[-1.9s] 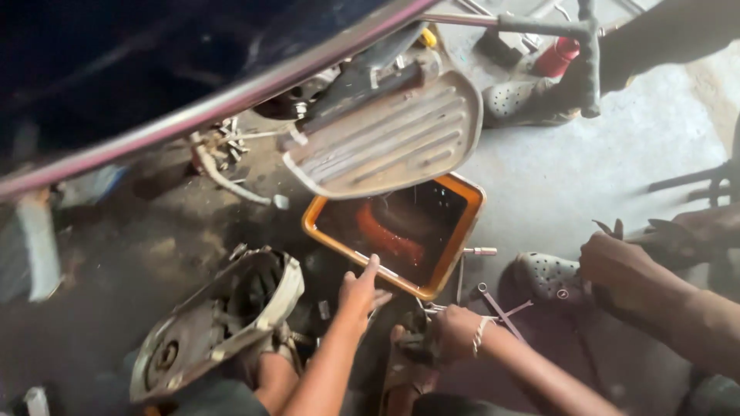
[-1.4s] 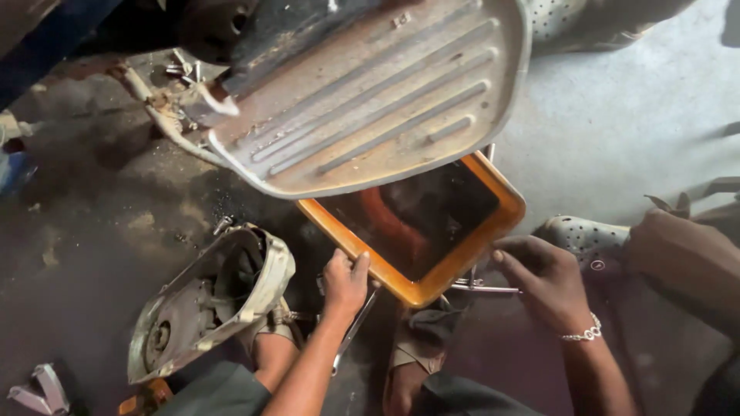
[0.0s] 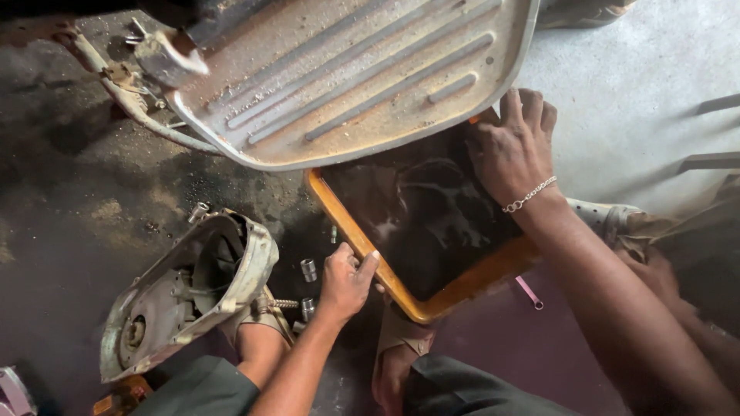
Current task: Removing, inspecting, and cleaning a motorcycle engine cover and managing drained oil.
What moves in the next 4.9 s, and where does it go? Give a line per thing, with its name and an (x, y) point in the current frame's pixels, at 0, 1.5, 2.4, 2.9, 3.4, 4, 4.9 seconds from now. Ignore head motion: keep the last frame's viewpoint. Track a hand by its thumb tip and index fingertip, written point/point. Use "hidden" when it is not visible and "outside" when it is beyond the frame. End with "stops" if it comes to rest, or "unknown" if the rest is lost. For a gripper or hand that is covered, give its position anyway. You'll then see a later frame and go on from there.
orange oil drain tray: (425, 220) (435, 221) (454, 226) (458, 221) (472, 209) (493, 138) (492, 116)
left hand: (375, 254)/(370, 257) (353, 246)/(349, 240) (358, 238)/(347, 244) (362, 235)/(350, 241) (358, 222)/(349, 227) (367, 159)/(361, 147) (415, 222)/(429, 232)
right hand: (470, 146)/(469, 128) (562, 224)/(544, 221) (528, 234)/(519, 229) (530, 235)/(519, 229) (529, 233)/(522, 225) (528, 223)/(521, 213) (476, 256)/(479, 228)

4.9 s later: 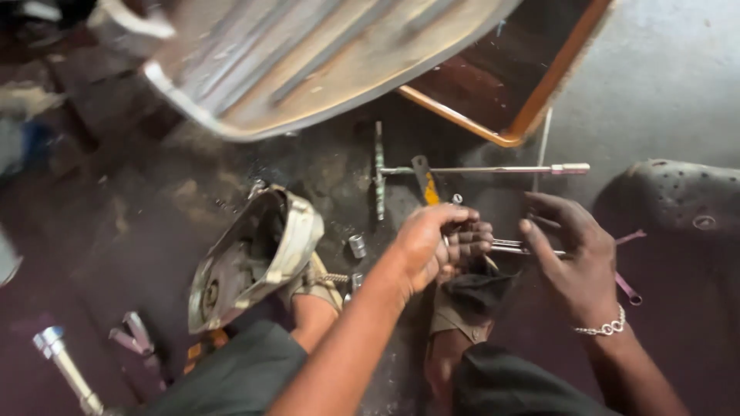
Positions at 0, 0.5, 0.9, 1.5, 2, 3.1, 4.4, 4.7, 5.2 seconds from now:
dark cleaning rag: (476, 291) (502, 290) (502, 291) (507, 286) (504, 288) (452, 303) outside hidden outside
left hand: (450, 201)/(468, 211) (375, 183)/(382, 179) (291, 114)/(276, 110) (268, 114)/(251, 99) (261, 117)/(243, 93) (470, 303)/(456, 277) (488, 351)/(491, 273) unknown
right hand: (516, 237)/(522, 206) (511, 285)/(507, 263) (525, 292)/(509, 270) (523, 283)/(516, 264) (518, 284)/(515, 267) (484, 288)/(511, 234) (567, 391)/(546, 332) outside outside

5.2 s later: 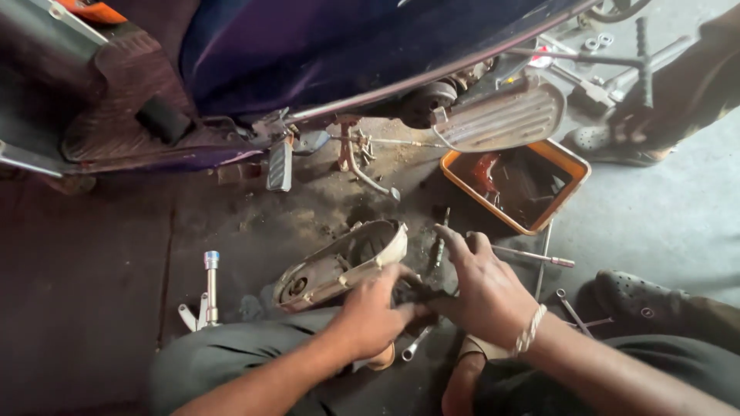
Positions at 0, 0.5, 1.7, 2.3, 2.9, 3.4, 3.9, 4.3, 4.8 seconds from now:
dark cleaning rag: (419, 303) (413, 279) (426, 259) (404, 258) (408, 269) (425, 240) (434, 237) (447, 223) (428, 311)
left hand: (421, 312)/(419, 283) (417, 293)/(421, 283) (420, 262)/(415, 237) (409, 264)/(407, 254) (423, 270)/(410, 263) (398, 228)/(429, 236) (438, 286)/(432, 259) (398, 290)/(410, 232) (282, 192)/(269, 164)
right hand: (437, 307)/(433, 226) (396, 286)/(401, 209) (433, 283)/(426, 231) (442, 294)/(423, 214) (435, 309)/(404, 220) (423, 247)/(407, 213) (430, 246)/(426, 230) (451, 241)/(442, 220) (439, 285)/(426, 246)

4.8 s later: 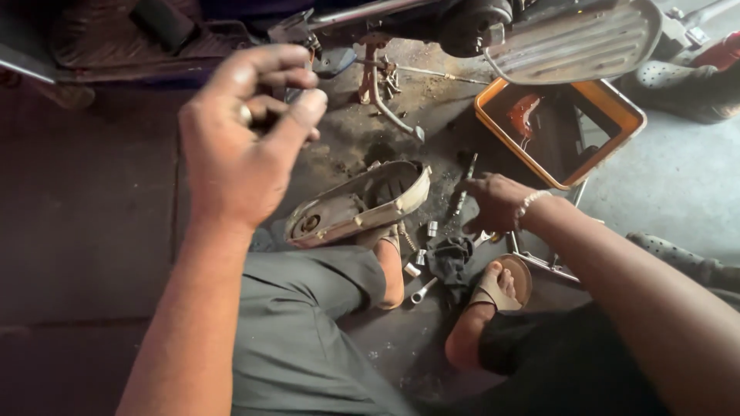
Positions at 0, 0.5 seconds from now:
left hand: (313, 91)/(298, 50) (320, 112)/(316, 101)
right hand: (466, 235)/(455, 193) (384, 225)/(373, 185)

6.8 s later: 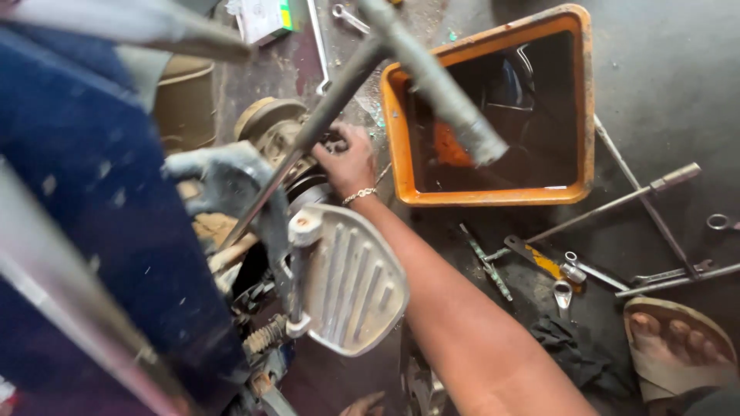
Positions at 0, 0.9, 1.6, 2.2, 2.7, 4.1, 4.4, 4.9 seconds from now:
dark cleaning rag: (575, 356) (575, 356) (590, 379) (429, 322) outside outside stops
left hand: (376, 404)/(383, 389) outside outside outside outside outside outside outside
right hand: (310, 142)/(325, 129) (535, 245)/(546, 234) (568, 376)/(554, 302) (438, 289)/(429, 295) outside/(321, 403) (465, 253)/(482, 225) (427, 303)/(462, 249) (461, 298)/(471, 264)

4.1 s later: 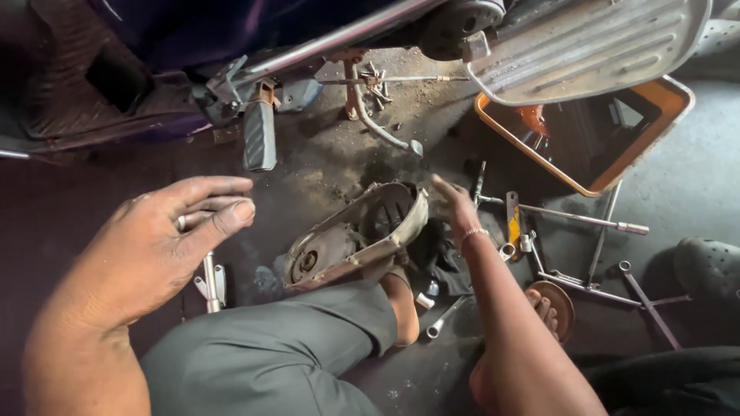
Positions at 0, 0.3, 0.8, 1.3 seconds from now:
oblong metal engine cover: (356, 236) (363, 232) (374, 237) (444, 177)
left hand: (245, 213)/(242, 190) (253, 214)/(256, 195) (263, 220)/(265, 212) (282, 213)/(278, 212)
right hand: (439, 182)/(441, 180) (392, 197)/(420, 185) (415, 210)/(422, 198) (512, 185)/(501, 181)

